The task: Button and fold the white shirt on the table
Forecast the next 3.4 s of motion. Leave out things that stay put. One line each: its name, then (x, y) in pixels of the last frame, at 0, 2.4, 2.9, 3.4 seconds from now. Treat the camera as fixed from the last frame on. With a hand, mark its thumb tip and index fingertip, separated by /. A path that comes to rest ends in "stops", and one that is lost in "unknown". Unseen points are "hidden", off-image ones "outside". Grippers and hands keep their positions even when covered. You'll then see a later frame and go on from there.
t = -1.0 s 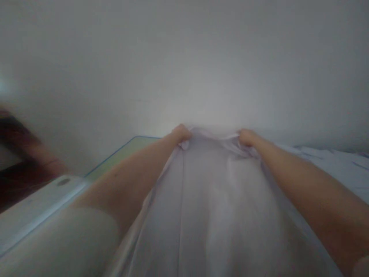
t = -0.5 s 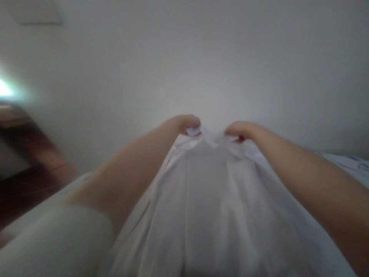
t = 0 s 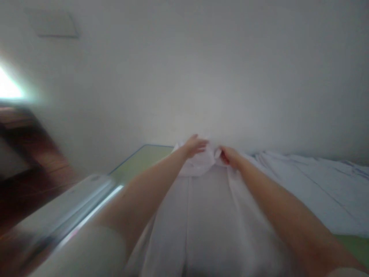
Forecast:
white button-up shirt: (209, 214) (213, 205) stops
right hand: (219, 148)/(222, 154) (238, 164)/(230, 156) (242, 142)/(239, 144) (236, 146)/(237, 143)

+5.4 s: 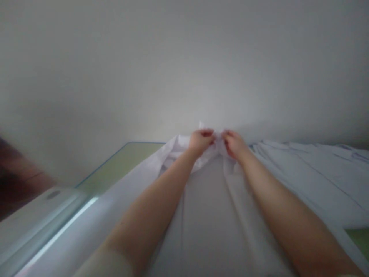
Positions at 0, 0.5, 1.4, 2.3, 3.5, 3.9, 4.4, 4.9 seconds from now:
left hand: (218, 137)/(214, 133) (219, 136)/(216, 136) (215, 135)/(211, 131) (213, 136)/(211, 132) (216, 134)/(211, 132) (214, 135)/(212, 132) (214, 133)/(210, 130) (215, 141)/(212, 141)

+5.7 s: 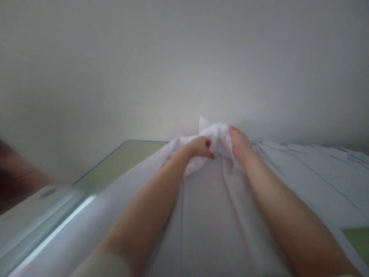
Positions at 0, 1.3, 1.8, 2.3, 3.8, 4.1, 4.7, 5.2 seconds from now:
left hand: (213, 158)/(209, 152) (214, 145)/(208, 143) (214, 143)/(212, 141) (210, 148)/(211, 142) (206, 145)/(207, 141) (206, 144)/(208, 141) (206, 143)/(206, 140) (206, 143)/(208, 137)
right hand: (230, 127)/(223, 128) (218, 138)/(221, 134) (216, 140)/(215, 140) (218, 142)/(216, 143) (211, 143)/(209, 139) (209, 143)/(208, 140) (209, 142)/(209, 139) (208, 143)/(210, 144)

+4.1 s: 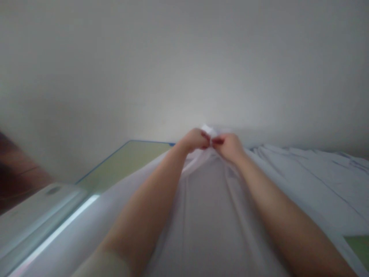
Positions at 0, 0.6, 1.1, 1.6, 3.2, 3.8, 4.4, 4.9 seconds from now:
left hand: (208, 147)/(210, 143) (208, 145)/(209, 142) (208, 145)/(210, 139) (206, 144)/(207, 136) (218, 199)/(214, 192) (217, 189)/(213, 192) (219, 189)/(214, 191) (216, 185)/(214, 188)
right hand: (212, 145)/(210, 142) (211, 144)/(211, 142) (211, 145)/(212, 146) (212, 145)/(213, 145) (225, 183)/(226, 182) (234, 176)/(233, 180) (223, 182)/(227, 185) (221, 181)/(223, 187)

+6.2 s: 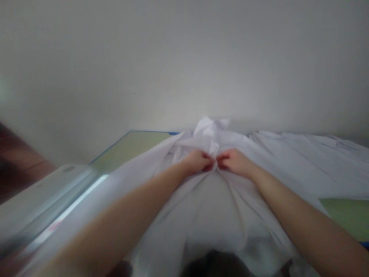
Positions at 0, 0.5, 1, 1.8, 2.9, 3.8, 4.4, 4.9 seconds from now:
white button-up shirt: (212, 187) (211, 187) (212, 186) (212, 186) (215, 195) (216, 200) (220, 201) (219, 199)
left hand: (214, 163)/(212, 166) (213, 164)/(213, 164) (214, 162)/(213, 162) (216, 161)/(214, 161) (190, 202)/(191, 204) (197, 207)/(196, 202) (219, 200)/(217, 204) (220, 203)/(220, 204)
right hand: (221, 166)/(215, 167) (216, 162)/(214, 164) (215, 162)/(215, 162) (217, 160)/(218, 161) (243, 189)/(246, 190) (225, 198)/(231, 205) (230, 195)/(232, 201) (227, 201)/(228, 207)

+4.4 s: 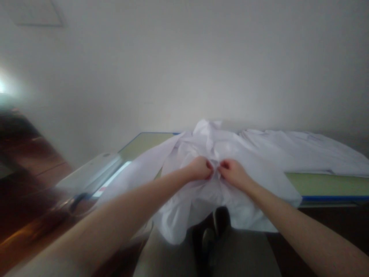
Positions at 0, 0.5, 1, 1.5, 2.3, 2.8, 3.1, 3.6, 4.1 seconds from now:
left hand: (211, 174)/(210, 177) (212, 176)/(213, 177) (212, 175)/(212, 177) (213, 173)/(211, 175) (204, 180)/(207, 178) (204, 208)/(201, 203) (199, 208)/(201, 209) (204, 212)/(202, 210) (206, 214)/(208, 215)
right hand: (218, 169)/(220, 174) (217, 173)/(218, 177) (217, 175)/(214, 178) (214, 173)/(216, 175) (213, 183)/(223, 183) (225, 198)/(229, 198) (237, 206)/(241, 207) (244, 212)/(248, 212) (247, 214)/(249, 220)

